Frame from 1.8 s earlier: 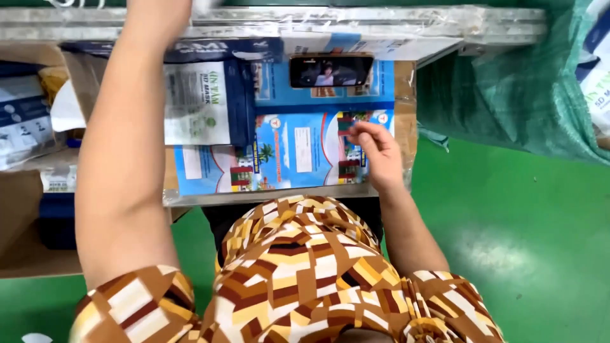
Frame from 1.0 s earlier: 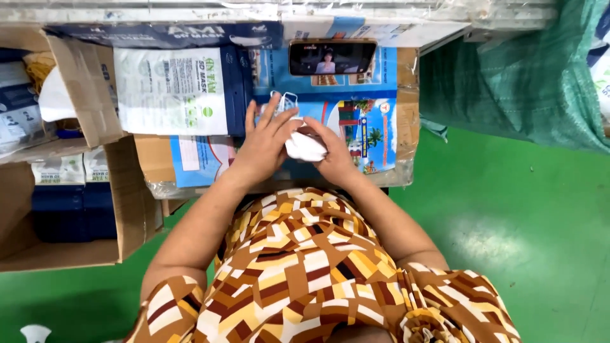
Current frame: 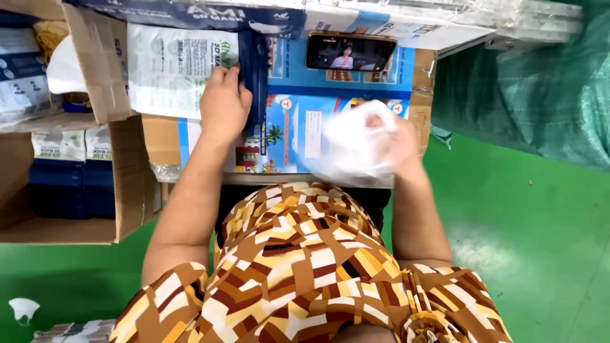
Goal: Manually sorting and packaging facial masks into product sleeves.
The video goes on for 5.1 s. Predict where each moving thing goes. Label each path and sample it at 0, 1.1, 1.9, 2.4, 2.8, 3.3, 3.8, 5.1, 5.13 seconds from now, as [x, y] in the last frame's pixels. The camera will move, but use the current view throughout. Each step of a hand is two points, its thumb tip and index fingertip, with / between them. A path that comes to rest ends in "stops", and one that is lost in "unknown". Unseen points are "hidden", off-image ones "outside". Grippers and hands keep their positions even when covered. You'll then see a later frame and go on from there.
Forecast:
stack of white masks: [355, 143] [320, 128] hidden hidden hidden hidden hidden hidden hidden
white and navy mask pouch: [189, 74] [282, 95] [314, 164] [318, 155] [320, 155] [473, 60] outside stops
left hand: [246, 87]/[240, 66] [293, 129]/[286, 127] [298, 128]/[298, 128] [301, 137]/[300, 130] [298, 142]/[298, 134] [264, 75]/[251, 52] outside [317, 148]/[329, 121] [317, 148]/[330, 122]
right hand: [364, 151]/[361, 132] [315, 126]/[318, 115] [305, 162]/[301, 156] [308, 150]/[307, 137] [312, 143]/[311, 137] [434, 117]/[437, 108] [375, 133]/[372, 124] [316, 152]/[326, 120] [318, 151]/[326, 121]

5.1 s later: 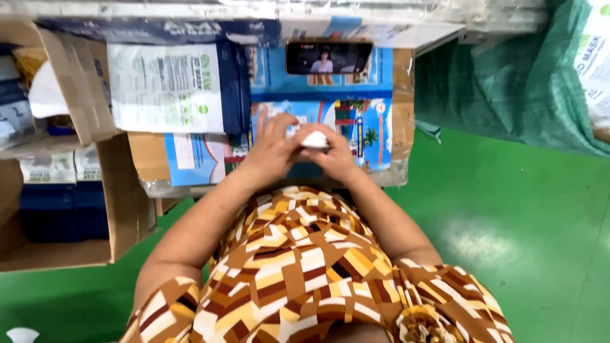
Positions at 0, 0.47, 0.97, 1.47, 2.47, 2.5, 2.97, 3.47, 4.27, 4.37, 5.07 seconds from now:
stack of white masks: [313, 139] [352, 135] [305, 147] [302, 129] [289, 133] [289, 134] [289, 135] hidden hidden hidden hidden
white and navy mask pouch: [175, 88] [168, 86] [173, 85] [239, 110] [267, 154] [267, 155] [266, 157] [276, 153] outside stops
stack of white masks: hidden hidden hidden hidden hidden hidden hidden hidden outside outside [304, 122]
left hand: [302, 152]/[312, 125] [232, 98]/[224, 77] [229, 98]/[222, 103] [279, 140]/[274, 140] [272, 141]/[262, 103] [272, 139]/[261, 103] [258, 125]/[256, 126] [262, 129]/[256, 125] outside outside [285, 133]/[265, 74]
right hand: [304, 154]/[309, 124] [370, 127]/[360, 114] [311, 153]/[303, 138] [298, 133]/[301, 118] [289, 162]/[285, 148] [289, 162]/[285, 148] [298, 154]/[289, 147] [289, 162]/[288, 145] [502, 91]/[503, 64] [450, 97]/[451, 76] [313, 135]/[314, 118]

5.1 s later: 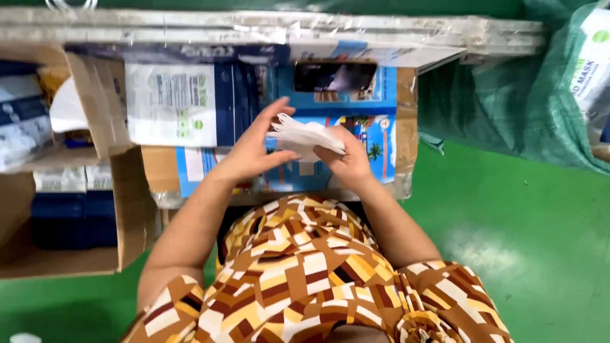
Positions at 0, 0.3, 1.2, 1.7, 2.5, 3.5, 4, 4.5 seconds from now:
stack of white masks: [309, 136] [306, 150] [272, 152] [270, 152] [291, 164] [302, 150] [305, 153] [310, 155]
left hand: [290, 147]/[273, 91] [297, 157]/[299, 142] [254, 156]/[259, 128] [251, 155]/[257, 129] [269, 165]/[276, 143] [292, 156]/[297, 127] [298, 157]/[303, 130] [282, 154]/[293, 131]
right hand: [317, 149]/[318, 133] [310, 158]/[325, 114] [355, 119]/[319, 122] [335, 136]/[336, 127] [322, 141]/[325, 131] [293, 170]/[306, 128] [298, 157]/[303, 135] [305, 163]/[302, 147]

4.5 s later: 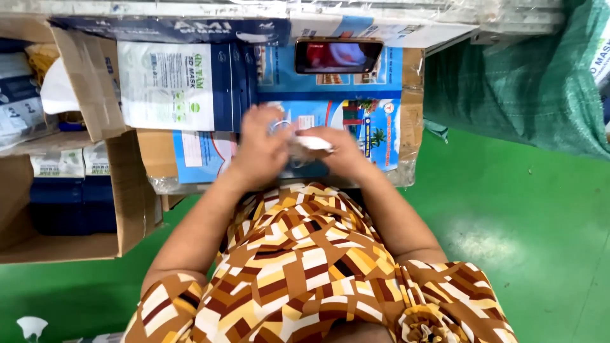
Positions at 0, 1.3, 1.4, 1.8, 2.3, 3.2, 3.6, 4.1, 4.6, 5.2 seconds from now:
stack of white masks: [311, 144] [301, 149] [285, 142] [302, 125] [287, 128] hidden hidden hidden hidden hidden
white and navy mask pouch: [175, 86] [175, 87] [225, 83] [247, 112] [269, 159] [288, 158] [290, 158] [573, 38] outside outside
stack of white masks: hidden hidden hidden hidden hidden hidden hidden hidden outside [303, 147]
left hand: [282, 143]/[293, 119] [229, 93]/[221, 99] [254, 117]/[247, 120] [285, 135]/[276, 134] [267, 119]/[263, 121] [284, 144]/[282, 136] [285, 147]/[282, 139] [243, 11]/outside outside [283, 158]/[296, 125]
right hand: [306, 152]/[303, 136] [309, 150]/[309, 129] [294, 154]/[296, 125] [295, 140]/[297, 129] [295, 151]/[288, 136] [295, 150]/[296, 135] [301, 146]/[301, 141] [515, 99]/[510, 80] [382, 118]/[393, 99] [299, 172]/[305, 132]

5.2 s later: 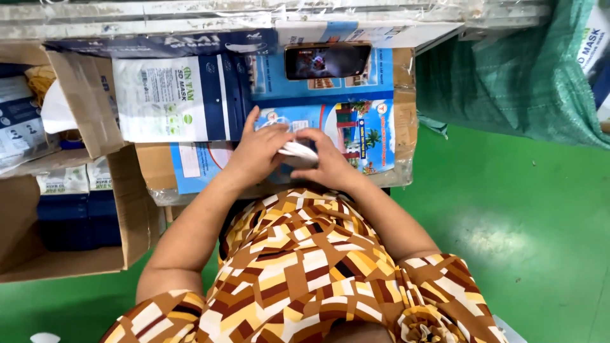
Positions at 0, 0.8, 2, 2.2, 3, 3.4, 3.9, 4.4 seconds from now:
stack of white masks: [299, 152] [304, 154] [308, 133] [299, 132] hidden hidden hidden hidden
white and navy mask pouch: [170, 99] [170, 99] [243, 125] [241, 128] [281, 162] [286, 161] [523, 42] outside
left hand: [281, 163]/[291, 130] [281, 151]/[288, 123] [281, 146]/[275, 143] [283, 144]/[275, 138] [276, 141]/[272, 136] [281, 150]/[277, 146] [250, 39]/[235, 14] outside
right hand: [296, 176]/[300, 137] [306, 160]/[301, 145] [296, 141]/[300, 131] [292, 153]/[288, 145] [295, 158]/[293, 139] [298, 151]/[297, 147] [454, 109]/[471, 92] [384, 119]/[385, 104]

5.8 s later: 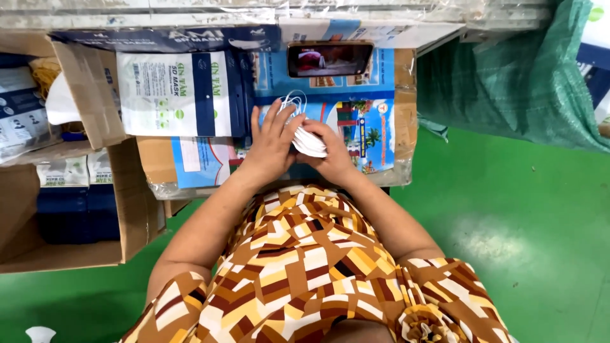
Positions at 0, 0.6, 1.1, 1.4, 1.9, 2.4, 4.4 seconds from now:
stack of white masks: [308, 140] [414, 217] [311, 132] [289, 150] [297, 144] hidden hidden
white and navy mask pouch: [166, 94] [144, 97] [155, 87] [252, 98] [270, 153] [278, 147] outside
left hand: [294, 149]/[298, 116] [223, 107]/[218, 86] [198, 92]/[191, 96] [269, 137]/[263, 137] [279, 138]/[269, 120] [270, 130]/[266, 134] unknown
right hand: [301, 155]/[309, 132] [344, 161]/[332, 149] [325, 148]/[315, 131] [294, 151]/[296, 126] [294, 164]/[287, 154] [292, 169]/[287, 157] [384, 121]/[384, 105]

